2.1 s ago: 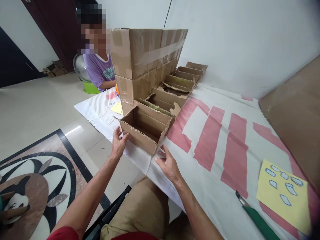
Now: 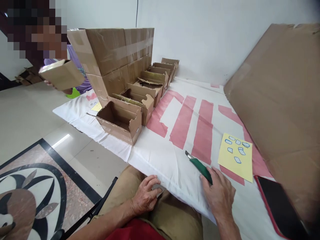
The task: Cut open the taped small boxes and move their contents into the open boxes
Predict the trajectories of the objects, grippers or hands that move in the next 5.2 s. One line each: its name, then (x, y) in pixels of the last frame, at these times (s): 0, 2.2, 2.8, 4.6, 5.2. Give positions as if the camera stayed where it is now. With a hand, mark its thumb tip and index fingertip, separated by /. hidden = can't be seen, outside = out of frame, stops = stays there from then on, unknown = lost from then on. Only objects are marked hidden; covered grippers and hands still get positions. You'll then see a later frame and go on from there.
small box with yellowish tape: (62, 75) hidden (180, 153) stops
green utility knife: (201, 169) (212, 177) (212, 177) (212, 177) hidden
right hand: (205, 175)/(206, 168) (100, 185)/(97, 160) (187, 188)/(197, 177) (209, 175)/(209, 169) (209, 162)/(208, 161)

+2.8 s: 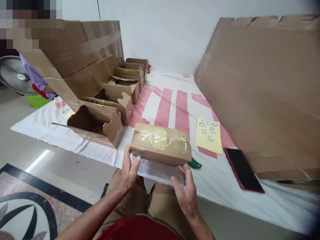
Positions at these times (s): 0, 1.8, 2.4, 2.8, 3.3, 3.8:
open small cardboard box: (95, 126) (95, 126) (97, 120) (101, 121) (116, 118) (115, 119)
small box with yellowish tape: (161, 144) (165, 143) (165, 144) (164, 146) (170, 147) (170, 147)
left hand: (138, 156)/(134, 142) (112, 154)/(113, 148) (120, 137)/(99, 131) (111, 136)/(92, 132) (109, 129)/(94, 123) (102, 136)/(81, 132)
right hand: (173, 174)/(180, 161) (190, 157)/(190, 151) (187, 146)/(187, 145) (181, 146)/(181, 144) (180, 149)/(181, 145) (180, 151)/(183, 147)

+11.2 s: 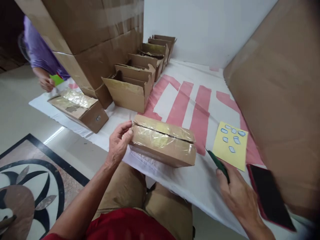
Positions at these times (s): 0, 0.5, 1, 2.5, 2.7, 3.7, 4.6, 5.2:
small box with yellowish tape: (162, 141) (159, 150) (159, 147) (170, 143) (168, 142) (163, 141) (153, 171) (153, 171)
green utility knife: (219, 166) (211, 171) stops
colorful snack bag: hidden (158, 142) (158, 142) (158, 142) (158, 142) (155, 141) (173, 102) hidden
left hand: (134, 130)/(133, 123) (125, 146)/(124, 147) (131, 146)/(135, 141) (144, 148)/(156, 150) (142, 141)/(145, 140) (136, 143)/(137, 127) (117, 119)/(127, 85) unknown
right hand: (221, 168)/(218, 160) (211, 176)/(205, 163) (172, 150)/(171, 153) (175, 144)/(173, 147) (190, 143)/(193, 152) (181, 138)/(178, 144) unknown

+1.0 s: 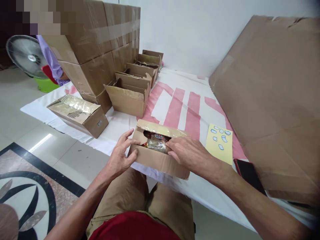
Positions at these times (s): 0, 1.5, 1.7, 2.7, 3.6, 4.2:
small box with yellowish tape: (160, 148) (170, 144) (168, 143) (164, 142) (170, 163) (170, 163)
colorful snack bag: (156, 143) (156, 143) (156, 143) (158, 142) (190, 110) hidden
left hand: (135, 148)/(139, 144) (148, 150)/(158, 151) (146, 143)/(148, 141) (139, 145)/(139, 130) (139, 122)/(138, 94) outside
right hand: (172, 150)/(171, 153) (175, 144)/(173, 147) (188, 143)/(191, 150) (180, 138)/(177, 144) (301, 126)/(224, 96) unknown

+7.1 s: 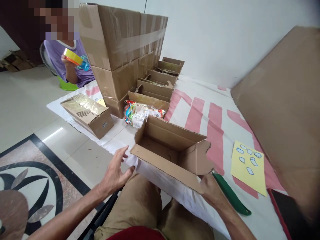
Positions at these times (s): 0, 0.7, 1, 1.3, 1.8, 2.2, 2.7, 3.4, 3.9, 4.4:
small box with yellowish tape: (171, 153) (141, 123) (147, 109) (150, 103) stops
green utility knife: (229, 193) (229, 193) (229, 193) (229, 193) (229, 193) (229, 193) (229, 193) (221, 188) (230, 187) (231, 164)
taped small box with printed marks: (87, 115) (87, 115) (87, 115) (87, 115) (87, 115) (92, 114) (165, 148) (184, 157) (188, 158) (190, 159)
left hand: (129, 161)/(125, 146) (135, 137)/(126, 132) (144, 121)/(134, 117) (147, 114)/(138, 109) (109, 119)/(102, 107) (68, 102)/(70, 107) (141, 149)/(136, 139) (166, 155)/(157, 145) (163, 149)/(157, 141) (162, 142)/(163, 136)
right hand: (180, 175)/(181, 166) (149, 147)/(158, 129) (154, 129)/(162, 115) (158, 119)/(164, 107) (156, 132)/(157, 129) (101, 129)/(107, 116) (183, 167)/(185, 153) (230, 195)/(228, 187) (243, 200)/(233, 195) (227, 169)/(219, 165)

